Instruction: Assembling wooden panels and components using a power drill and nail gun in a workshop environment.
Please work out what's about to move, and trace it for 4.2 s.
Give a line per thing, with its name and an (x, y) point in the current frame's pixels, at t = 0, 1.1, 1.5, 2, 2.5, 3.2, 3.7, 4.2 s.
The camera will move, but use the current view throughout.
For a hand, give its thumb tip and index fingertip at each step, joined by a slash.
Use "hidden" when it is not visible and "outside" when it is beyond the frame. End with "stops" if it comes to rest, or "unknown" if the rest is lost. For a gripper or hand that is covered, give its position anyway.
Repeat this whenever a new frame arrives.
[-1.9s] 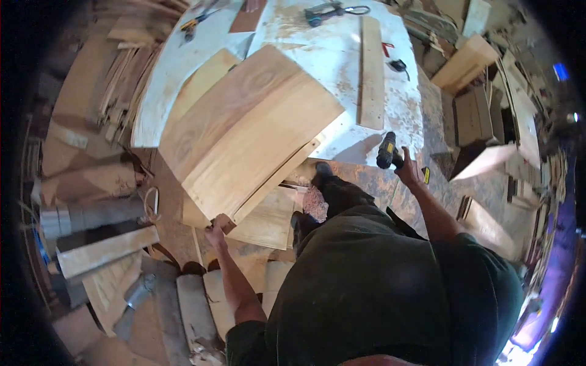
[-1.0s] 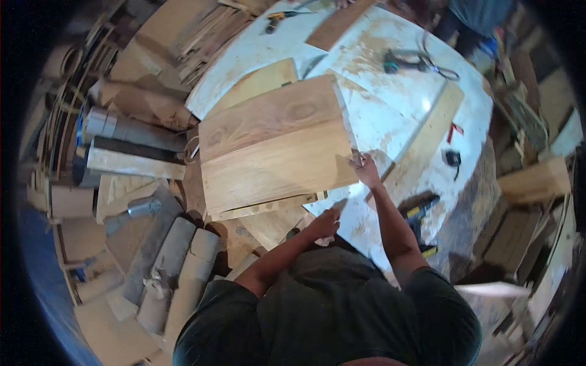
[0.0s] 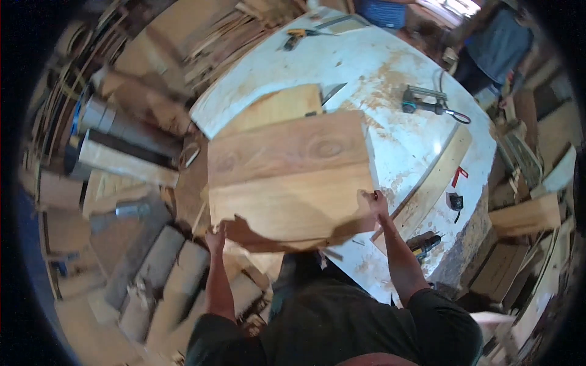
two-tone wooden panel with a knot: (291, 181) (333, 148) (355, 117) (321, 80) (300, 77) (344, 90) (337, 114) (279, 230)
plywood panel with edge batten and dark patches: (279, 106) (271, 72) (258, 71) (208, 77) (253, 84) (254, 86) (348, 71) (300, 100)
left hand: (224, 223)/(214, 226) (267, 220)/(259, 232) (317, 206)/(318, 215) (183, 74)/(183, 66) (222, 33)/(220, 44) (241, 18)/(242, 35) (259, 23)/(256, 38) (243, 51)/(235, 39)
right hand: (363, 191)/(370, 198) (418, 100)/(426, 99) (394, 3)/outside (356, 27)/outside (268, 16)/outside outside (175, 51)/(181, 42) (112, 223)/(121, 241)

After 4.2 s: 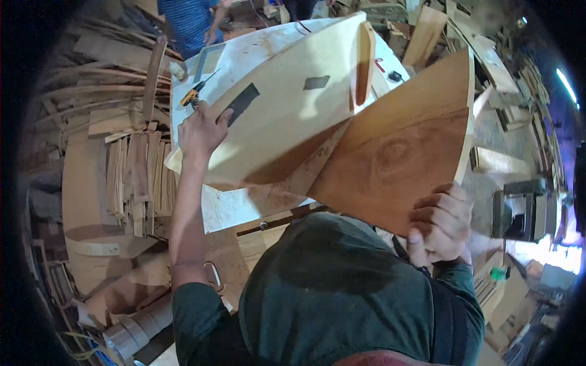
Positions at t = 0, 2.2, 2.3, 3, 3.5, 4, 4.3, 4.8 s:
two-tone wooden panel with a knot: (403, 146) (462, 274) (461, 272) (446, 259) (446, 277) (445, 274) (462, 265) (470, 217)
plywood panel with edge batten and dark patches: (279, 114) (330, 143) (330, 144) (324, 156) (327, 152) (329, 150) (323, 154) (323, 154)
left hand: (227, 110)/(203, 112) (356, 80)/(341, 65) (356, 82)/(341, 68) (345, 101)/(337, 91) (388, 156)/(383, 151) (397, 177)/(395, 169) (391, 223)/(385, 225) (349, 201)/(348, 200)
right hand: (410, 231)/(421, 228) (510, 333)/(519, 320) (510, 336)/(521, 322) (543, 320)/(551, 306) unknown

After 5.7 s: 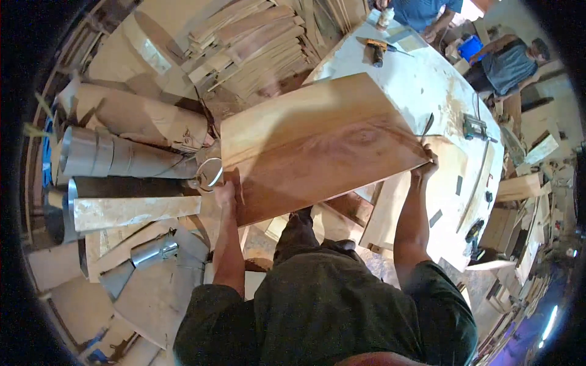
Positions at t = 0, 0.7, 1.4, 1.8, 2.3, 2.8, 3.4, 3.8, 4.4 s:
two-tone wooden panel with a knot: (316, 146) (300, 143) (316, 120) (317, 119) (311, 125) (310, 121) (321, 118) (325, 115) (325, 115)
plywood panel with edge batten and dark patches: (430, 201) (430, 201) (430, 201) (430, 201) (430, 201) (430, 201) (430, 201) (411, 198) (420, 205)
left hand: (225, 180)/(223, 185) (224, 155)/(225, 159) (243, 97)/(236, 102) (239, 140)/(244, 141) (230, 121)/(233, 123) (222, 121)/(222, 125) (237, 154)/(239, 157) (349, 220)/(344, 214) (367, 189)/(359, 178)
right hand: (430, 150)/(428, 154) (373, 193)/(374, 194) (368, 188)/(377, 185) (346, 177)/(365, 163) (333, 176)/(343, 159) (327, 175)/(327, 169) (332, 179)/(337, 177) (409, 260)/(413, 268) (408, 274)/(403, 274)

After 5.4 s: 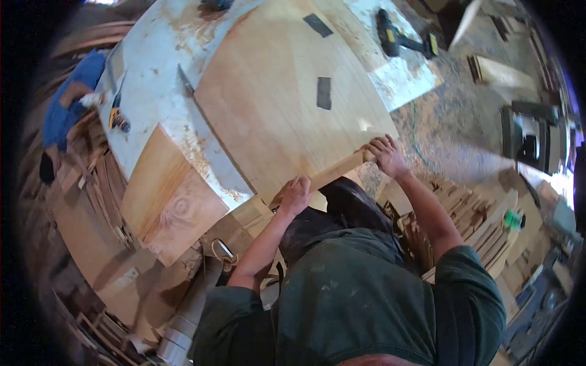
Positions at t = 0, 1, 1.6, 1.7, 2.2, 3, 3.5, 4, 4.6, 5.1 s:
plywood panel with edge batten and dark patches: (288, 101) (276, 84) (280, 77) (281, 78) (275, 94) (282, 96) (268, 89) (283, 81) (278, 85) (274, 81)
left hand: (308, 190)/(307, 177) (305, 177)/(300, 167) (300, 180)/(301, 169) (299, 179)/(299, 168) (311, 189)/(308, 175) (249, 160)/(239, 162) (309, 182)/(281, 157) (305, 180)/(299, 176) (307, 181)/(305, 175) (305, 176)/(303, 170)
right hand: (374, 160)/(365, 147) (363, 142)/(360, 131) (364, 146)/(361, 134) (364, 146)/(360, 134) (370, 152)/(366, 139) (387, 123)/(394, 120) (367, 146)/(366, 127) (374, 145)/(369, 133) (381, 150)/(373, 137) (379, 144)/(372, 131)

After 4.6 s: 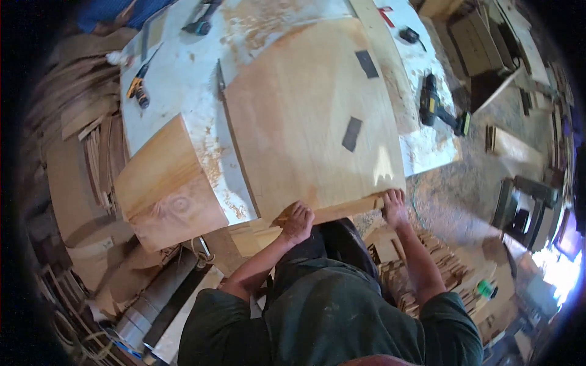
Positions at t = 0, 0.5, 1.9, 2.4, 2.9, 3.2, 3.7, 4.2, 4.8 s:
black and yellow cordless drill: (431, 102) (431, 102) (431, 102) (431, 102) (431, 102) (430, 104) (460, 113) (304, 204) (282, 219)
plywood panel with edge batten and dark patches: (313, 124) (310, 118) (317, 169) (312, 159) (317, 139) (319, 136) (321, 152) (305, 193) (301, 223)
left hand: (310, 219)/(310, 212) (310, 214)/(310, 208) (264, 221)/(273, 211) (261, 221)/(274, 211) (260, 229)/(280, 218) (266, 235)/(272, 223) (266, 229)/(272, 218) (299, 221)/(293, 223) (295, 230)/(291, 232)
right hand: (385, 207)/(382, 195) (385, 202)/(383, 189) (412, 199)/(398, 189) (395, 198)/(383, 192) (432, 158)/(445, 148) (436, 118)/(438, 99) (462, 128)/(458, 127) (317, 217)/(310, 208) (296, 232)/(291, 222)

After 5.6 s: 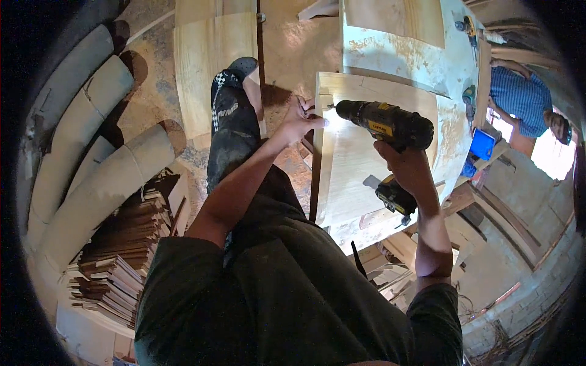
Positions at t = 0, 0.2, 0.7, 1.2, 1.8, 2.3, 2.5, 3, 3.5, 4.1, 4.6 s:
black and yellow cordless drill: (389, 125) (402, 132) (386, 244) (391, 219) (387, 133) (385, 127) (382, 127) (381, 119) (401, 180) (364, 241) (358, 228)
plywood panel with edge batten and dark patches: (375, 151) (378, 155) (410, 174) (397, 167) (389, 156) (389, 156) (389, 156) (389, 156) (390, 152) (383, 162) (383, 162)
left hand: (327, 122)/(310, 101) (325, 110)/(308, 89) (309, 94)/(317, 87) (300, 87)/(299, 88) (323, 112)/(310, 100) (324, 114)/(322, 102) (324, 114)/(320, 102) (309, 106)/(303, 91) (319, 107)/(321, 100) (327, 66)/(326, 55) (319, 220)/(327, 214)
right hand: (377, 143)/(382, 141) (389, 150)/(393, 149) (374, 247)/(379, 240) (376, 228)/(380, 217) (376, 155)/(377, 148) (376, 148)/(378, 143) (378, 146)/(380, 140) (377, 141)/(377, 131) (385, 190)/(386, 185) (354, 243)/(368, 242) (348, 235)/(361, 231)

